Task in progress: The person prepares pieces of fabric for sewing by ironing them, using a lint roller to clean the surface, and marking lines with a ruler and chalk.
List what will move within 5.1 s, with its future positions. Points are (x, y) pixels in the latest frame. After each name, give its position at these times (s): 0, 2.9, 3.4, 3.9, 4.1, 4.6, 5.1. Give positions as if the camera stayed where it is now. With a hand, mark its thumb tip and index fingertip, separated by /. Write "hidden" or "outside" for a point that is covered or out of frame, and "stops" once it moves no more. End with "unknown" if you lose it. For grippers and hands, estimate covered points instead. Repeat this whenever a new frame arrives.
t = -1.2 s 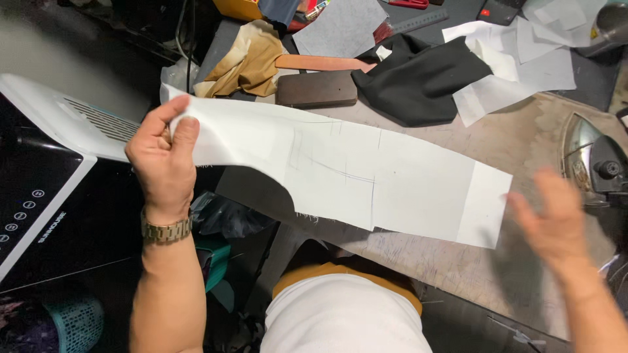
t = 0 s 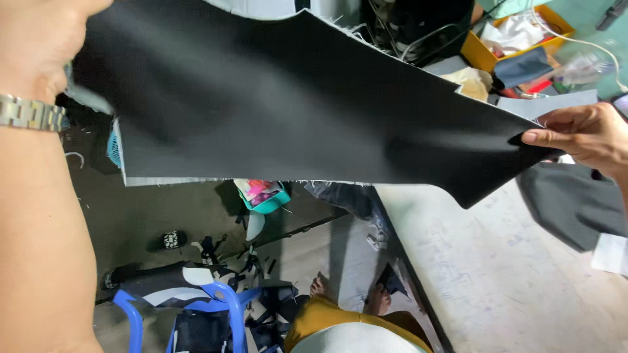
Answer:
black fabric panel with white backing: (294, 108) (439, 205) stops
white lint roller: hidden (361, 64) (354, 35) (373, 23) (376, 25) (361, 20) (325, 24)
translucent plastic bag: hidden (393, 72) (392, 62) (394, 57) (391, 56) (380, 55) (363, 28)
left hand: outside/(74, 3) (380, 78)/(373, 87) (368, 58)/(365, 65) (376, 52)/(374, 58) (378, 54)/(374, 61) (366, 44)/(363, 50) (343, 27)/(345, 30)

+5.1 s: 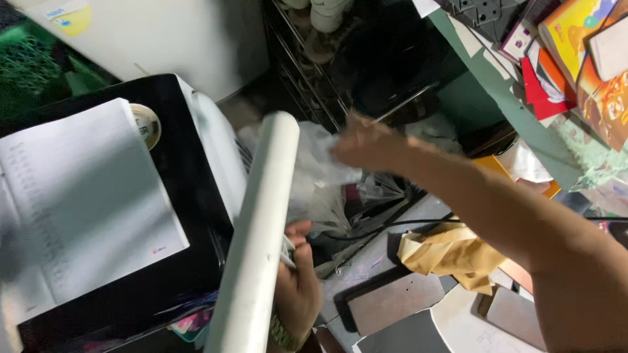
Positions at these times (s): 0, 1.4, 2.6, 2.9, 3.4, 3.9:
black fabric panel with white backing: (402, 338) (402, 338) (402, 338) outside outside outside
white lint roller: (257, 240) (324, 274) outside outside outside outside
translucent plastic bag: (319, 172) (328, 172) (363, 186) stops
left hand: (302, 245)/(306, 242) (336, 301)/(329, 292) outside outside outside outside
right hand: (336, 133)/(347, 134) (405, 204)/(407, 203) outside outside outside outside

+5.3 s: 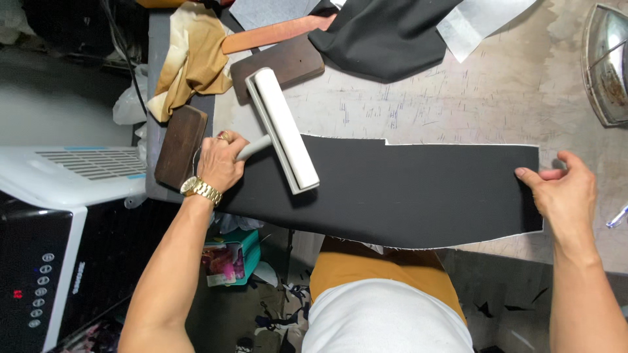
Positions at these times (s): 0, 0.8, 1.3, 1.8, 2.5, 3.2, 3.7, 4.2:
black fabric panel with white backing: (373, 191) (428, 175) (424, 171) stops
white lint roller: (282, 133) (450, 161) (342, 172) (215, 170) (228, 159) (273, 152) (249, 156) (250, 166)
left hand: (240, 159)/(246, 149) (395, 177)/(390, 155) (303, 179)/(306, 166) (180, 187)/(183, 173) (192, 167)/(199, 157) (234, 156)/(240, 148) (212, 171)/(217, 164) (216, 179)/(224, 167)
right hand: (517, 168)/(559, 154) (567, 184)/(612, 173) (513, 193)/(531, 186) (513, 193)/(527, 189) (514, 192)/(526, 188) (516, 192)/(528, 186) (515, 192)/(528, 187) (519, 190)/(534, 185)

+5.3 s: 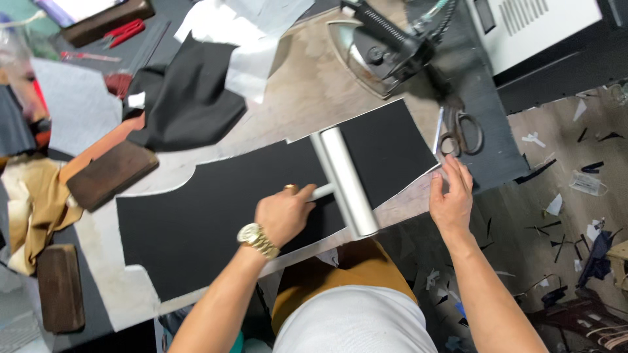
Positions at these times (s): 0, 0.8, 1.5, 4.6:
white lint roller: (344, 183) (334, 176) (214, 226) (42, 282)
left hand: (310, 207)/(313, 189) (303, 213)/(299, 197) (174, 267)/(171, 254) (44, 275)/(50, 271)
right hand: (436, 173)/(442, 166) (462, 150)/(461, 149) (276, 218)/(272, 209) (284, 216)/(293, 207)

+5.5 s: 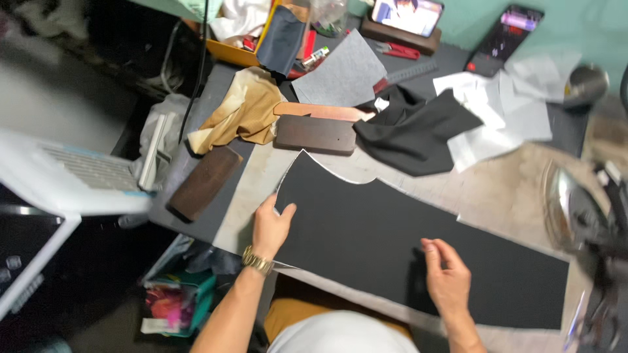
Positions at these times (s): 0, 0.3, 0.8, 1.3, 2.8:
black fabric panel with white backing: (412, 245) (422, 261) outside outside outside
left hand: (293, 208)/(279, 197) (313, 270)/(305, 283) outside outside outside
right hand: (430, 246)/(426, 242) (378, 246)/(383, 211) outside outside outside

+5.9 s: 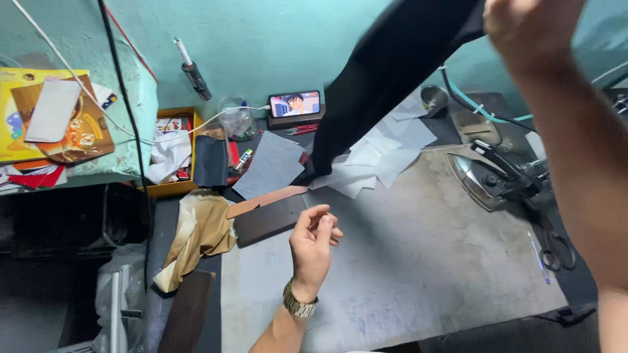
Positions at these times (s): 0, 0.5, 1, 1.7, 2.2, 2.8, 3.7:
unbacked black fabric piece: hidden (512, 104) (418, 225) (383, 263) (389, 262) (381, 270) (354, 272)
left hand: (327, 220)/(329, 211) (363, 213)/(364, 207) (283, 259)/(284, 244) (322, 308)/(314, 294) (278, 278)/(278, 273) (257, 266)/(249, 269) (227, 268)/(220, 286)

